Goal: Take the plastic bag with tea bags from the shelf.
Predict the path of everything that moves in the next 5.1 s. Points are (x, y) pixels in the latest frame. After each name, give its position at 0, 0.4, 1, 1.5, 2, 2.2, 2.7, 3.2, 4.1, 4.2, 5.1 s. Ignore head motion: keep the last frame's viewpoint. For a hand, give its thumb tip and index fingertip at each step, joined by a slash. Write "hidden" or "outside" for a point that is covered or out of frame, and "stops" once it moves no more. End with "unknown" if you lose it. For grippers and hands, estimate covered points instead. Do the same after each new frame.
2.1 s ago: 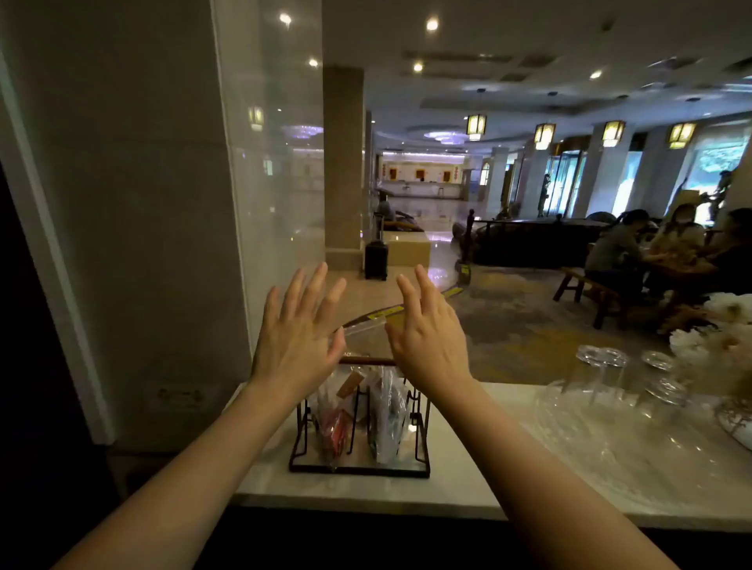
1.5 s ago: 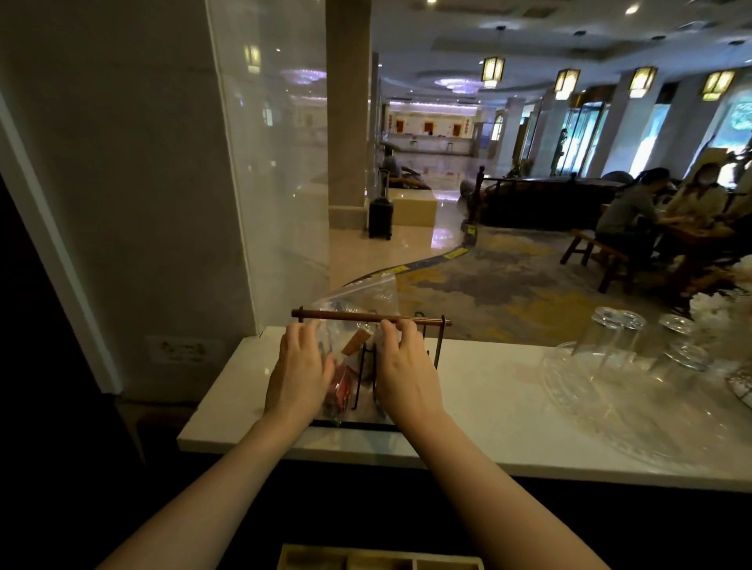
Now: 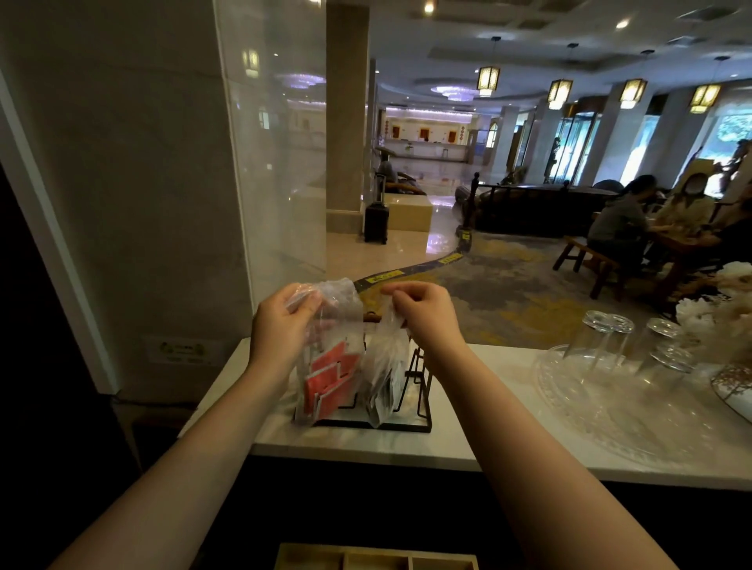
clear zip bag for grey-white tea bags: (383, 364) (356, 379) (374, 410) (297, 401) (311, 394) (312, 393) (312, 395) (309, 398) (308, 401) (309, 400) (277, 413)
clear zip bag for red tea bags: (329, 358) (313, 372) (378, 383) (307, 407) hidden hidden hidden hidden hidden hidden hidden
clear zip bag for brown-white tea bags: (394, 371) (394, 371) (394, 371) (394, 371) (394, 371) (394, 371) (392, 370) (391, 366) (380, 307) (417, 287) (330, 398)
left hand: (317, 292)/(328, 294) (321, 298)/(333, 300) (359, 318)/(357, 314) (315, 325)/(327, 318) (327, 326)/(331, 338) (325, 328)/(329, 334) (326, 327)/(333, 325) (324, 326)/(330, 326) (320, 325)/(329, 320) (319, 326)/(328, 324) (312, 320)/(321, 325)
right hand: (398, 295)/(377, 290) (355, 305)/(357, 297) (367, 312)/(376, 315) (423, 299)/(419, 297) (381, 303)/(383, 316) (374, 296)/(375, 316) (364, 318)/(347, 314) (359, 322)/(361, 323) (429, 256)/(422, 254) (464, 258)/(462, 252) (324, 327)/(328, 331)

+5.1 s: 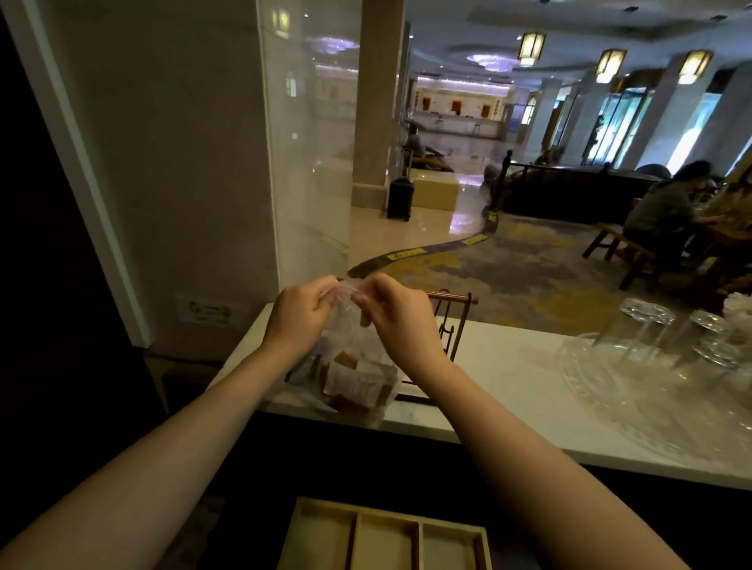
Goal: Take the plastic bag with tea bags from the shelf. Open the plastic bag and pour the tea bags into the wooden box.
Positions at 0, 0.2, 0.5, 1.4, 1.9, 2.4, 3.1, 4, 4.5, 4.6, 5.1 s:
clear zip bag for grey-white tea bags: (305, 374) (319, 358) (295, 493) outside outside outside outside outside outside outside outside
clear zip bag for brown-white tea bags: (356, 364) (344, 387) (349, 468) outside outside outside stops
left hand: (341, 286)/(349, 292) (335, 270)/(339, 294) (329, 312)/(346, 333) outside outside outside outside outside outside outside outside
right hand: (354, 293)/(358, 297) (344, 297)/(357, 298) (336, 343)/(342, 339) outside outside outside outside outside outside outside outside

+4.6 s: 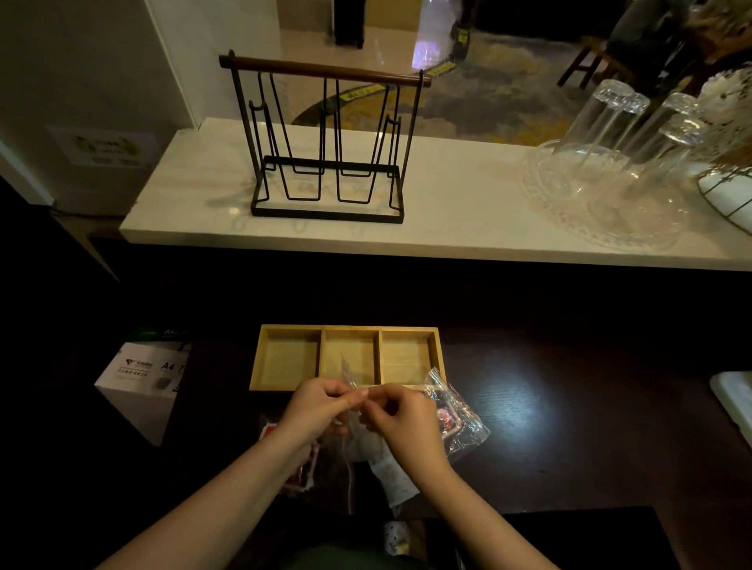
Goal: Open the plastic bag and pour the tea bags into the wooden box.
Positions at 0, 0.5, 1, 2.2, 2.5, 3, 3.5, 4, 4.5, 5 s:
clear zip bag for grey-white tea bags: (357, 441) (357, 437) (349, 420) (254, 335) (239, 337) (244, 328) (249, 321) (258, 317) (260, 314) (398, 348)
clear zip bag for red tea bags: (300, 468) (300, 468) (300, 468) (300, 468) (300, 468) (300, 468) (300, 468) (300, 468) (300, 468) (337, 463)
left hand: (368, 390)/(366, 400) (360, 390)/(357, 403) (334, 374)/(327, 390) (205, 330)/(213, 356) (179, 308)/(174, 343) (199, 283)/(188, 312) (222, 278)/(197, 301) (233, 274)/(210, 296) (219, 279)/(205, 302) (358, 405)/(351, 394)
right hand: (365, 398)/(360, 396) (363, 393)/(362, 399) (382, 364)/(385, 345) (324, 299)/(317, 293) (307, 323)/(299, 317) (303, 324)/(302, 317) (304, 325)/(301, 318) (309, 329)/(305, 319) (329, 323)/(328, 322) (451, 337)/(456, 340)

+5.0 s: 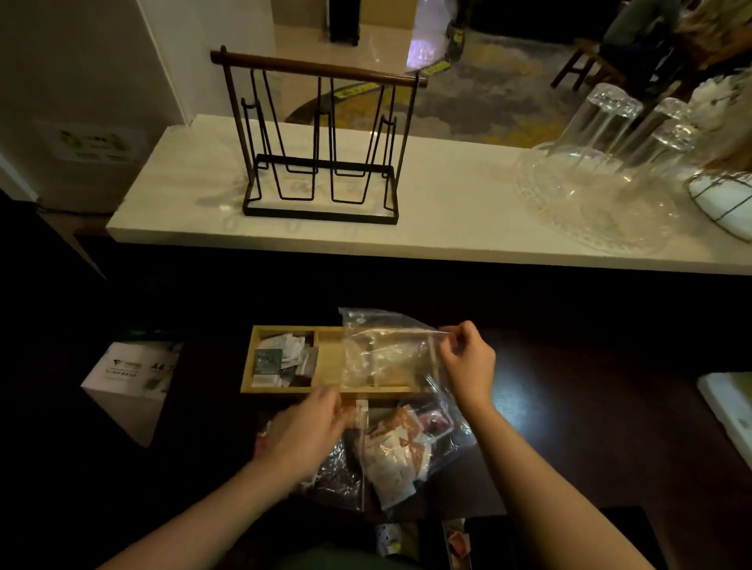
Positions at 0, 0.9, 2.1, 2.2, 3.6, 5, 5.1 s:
clear zip bag for grey-white tea bags: (391, 350) (454, 347) (438, 339) stops
clear zip bag for red tea bags: (329, 468) (314, 439) (306, 429) (308, 427) (298, 428) (280, 346) (284, 343)
left hand: (350, 408)/(343, 396) (322, 418)/(304, 386) (318, 378)/(309, 395) (319, 376)/(309, 394) (299, 376)/(296, 386) (229, 298)/(223, 332) (237, 295)/(226, 328)
right hand: (444, 339)/(449, 342) (462, 366)/(477, 358) (311, 390)/(309, 380) (312, 389)/(309, 383) (294, 391)/(296, 368) (344, 330)/(338, 327) (346, 332)/(339, 331)

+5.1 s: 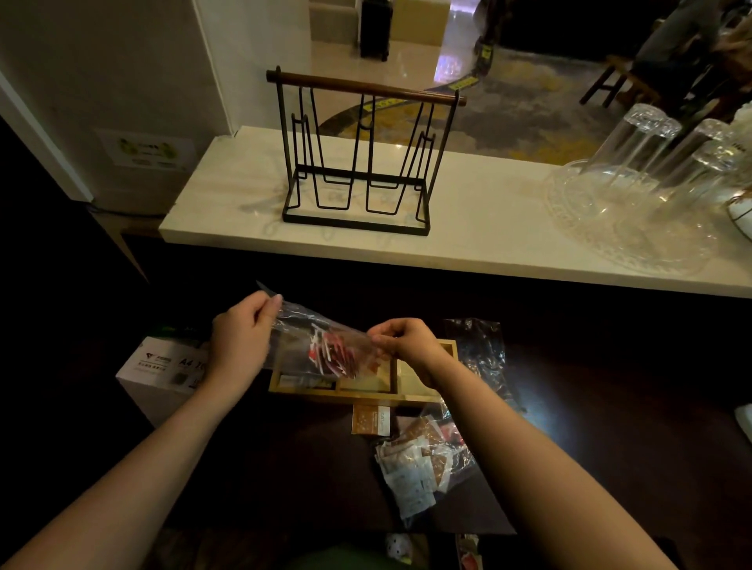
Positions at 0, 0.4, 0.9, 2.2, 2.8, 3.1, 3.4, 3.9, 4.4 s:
clear zip bag for red tea bags: (322, 344) (334, 334) (353, 320) (418, 308) (495, 356) (504, 355) stops
clear zip bag for brown-white tea bags: (423, 461) (423, 461) (423, 461) (423, 461) (423, 461) (455, 449) (454, 450) (444, 445) (398, 453)
left hand: (276, 296)/(266, 328) (307, 290)/(294, 313) (325, 282)/(306, 305) (340, 326)/(334, 328) (399, 456)/(386, 428) (403, 457)/(395, 433) (397, 465)/(399, 438) (401, 386)/(396, 400) (363, 428)/(363, 438)
right hand: (374, 338)/(368, 336) (385, 343)/(378, 342) (389, 342)/(384, 338) (461, 338)/(460, 343) (512, 382)/(526, 388) (463, 395)/(471, 396) (469, 416)/(474, 418) (400, 416)/(404, 418) (365, 434)/(370, 426)

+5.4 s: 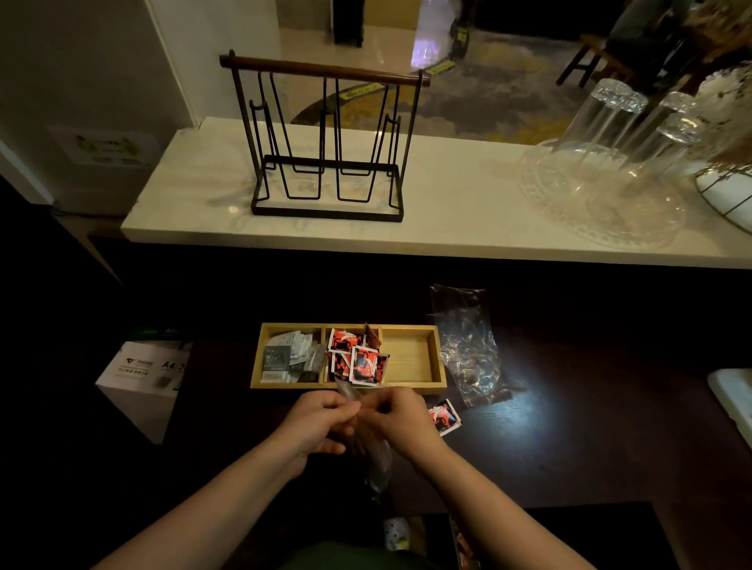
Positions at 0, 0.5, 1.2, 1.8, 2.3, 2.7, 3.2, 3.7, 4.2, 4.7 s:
clear zip bag for brown-white tea bags: (369, 447) (375, 439) (368, 440) (342, 383) (344, 341) (362, 332) (374, 326) (379, 319) (388, 316) (384, 309)
left hand: (361, 405)/(361, 415) (339, 417)/(334, 418) (340, 410)/(344, 397) (298, 363)/(333, 375) (294, 303)/(297, 324) (319, 288)/(316, 298) (340, 274)/(338, 283) (352, 266)/(350, 277) (378, 264)/(375, 273) (352, 262)/(351, 267)
right hand: (358, 409)/(352, 408) (410, 385)/(407, 390) (359, 424)/(347, 379) (374, 323)/(383, 324) (406, 317)/(401, 314) (416, 327)/(411, 323) (422, 331)/(424, 330) (425, 330)/(429, 330) (430, 328)/(434, 328) (433, 322)/(436, 321)

